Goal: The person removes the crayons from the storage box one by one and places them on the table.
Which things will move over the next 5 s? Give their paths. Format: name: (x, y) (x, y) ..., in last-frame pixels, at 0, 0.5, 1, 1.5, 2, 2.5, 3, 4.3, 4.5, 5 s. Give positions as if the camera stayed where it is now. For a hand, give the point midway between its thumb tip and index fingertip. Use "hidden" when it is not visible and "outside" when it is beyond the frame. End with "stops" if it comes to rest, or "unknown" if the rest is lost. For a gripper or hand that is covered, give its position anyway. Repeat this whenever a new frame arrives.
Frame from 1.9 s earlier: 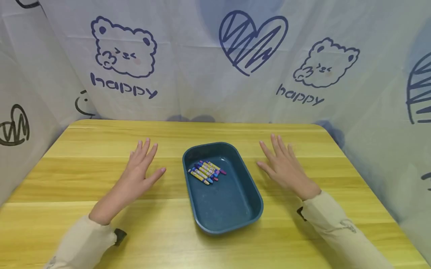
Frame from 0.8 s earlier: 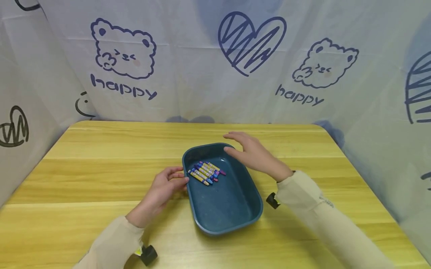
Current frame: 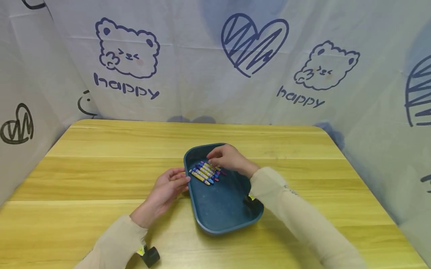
blue crayon with yellow wrapper: (209, 168) (209, 168) (209, 170) (209, 170) (207, 164) (209, 153) (219, 146) (253, 155) (254, 159) (252, 161)
right hand: (208, 158) (206, 162) (205, 166) (205, 165) (203, 159) (206, 150) (215, 142) (247, 151) (248, 154) (247, 157)

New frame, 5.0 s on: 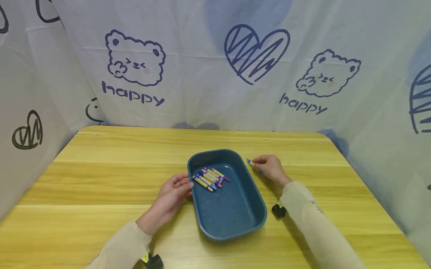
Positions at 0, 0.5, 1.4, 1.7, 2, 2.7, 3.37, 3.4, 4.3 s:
right hand: (250, 162) (249, 163) (250, 161) (246, 149) (237, 145) (217, 152) (213, 162) (213, 163) (214, 169)

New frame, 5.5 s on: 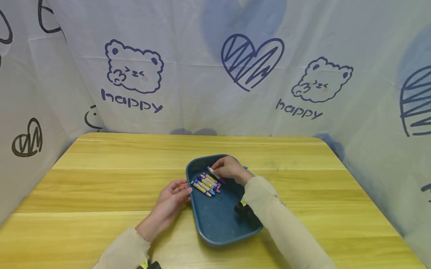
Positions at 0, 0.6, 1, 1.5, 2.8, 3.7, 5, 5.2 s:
magenta-purple crayon with yellow wrapper: (216, 175) (219, 163) (230, 156) (248, 155) (262, 169) (262, 172) stops
right hand: (211, 169) (214, 158) (224, 151) (240, 150) (255, 165) (255, 167) (248, 145) (240, 144)

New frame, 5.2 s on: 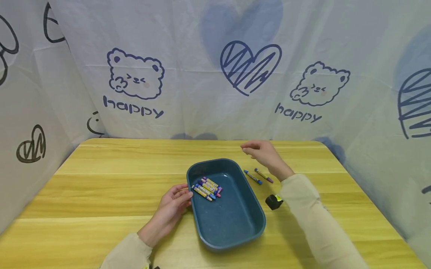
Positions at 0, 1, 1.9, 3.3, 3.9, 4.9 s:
dark navy crayon with yellow wrapper: hidden hidden (208, 188) (211, 171) (219, 153) (255, 158)
right hand: (240, 147) (208, 166) (205, 183) (208, 167) (217, 151) (251, 156)

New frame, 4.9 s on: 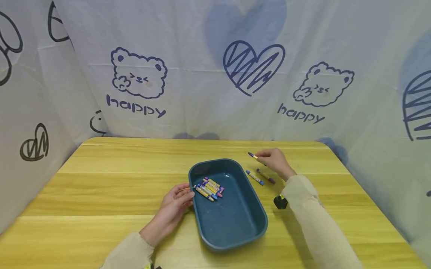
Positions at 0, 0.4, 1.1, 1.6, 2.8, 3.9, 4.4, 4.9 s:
dark navy crayon with yellow wrapper: (257, 158) (266, 165) (276, 171) stops
right hand: (253, 156) (262, 162) (271, 168) (270, 171) (268, 152) (218, 160) (213, 168) (213, 173)

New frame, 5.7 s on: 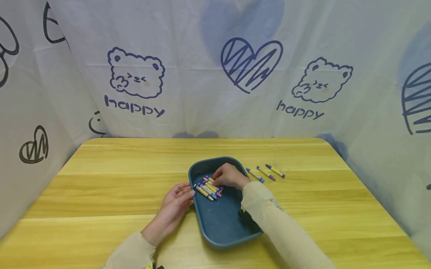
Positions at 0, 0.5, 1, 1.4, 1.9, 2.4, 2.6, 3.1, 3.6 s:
light violet crayon with yellow wrapper: (215, 184) (214, 182) (212, 175) (212, 172) (216, 165) (221, 155) (228, 150) (254, 145) (267, 151)
right hand: (212, 179) (209, 177) (208, 172) (209, 169) (213, 164) (218, 152) (225, 148) (249, 142) (263, 148)

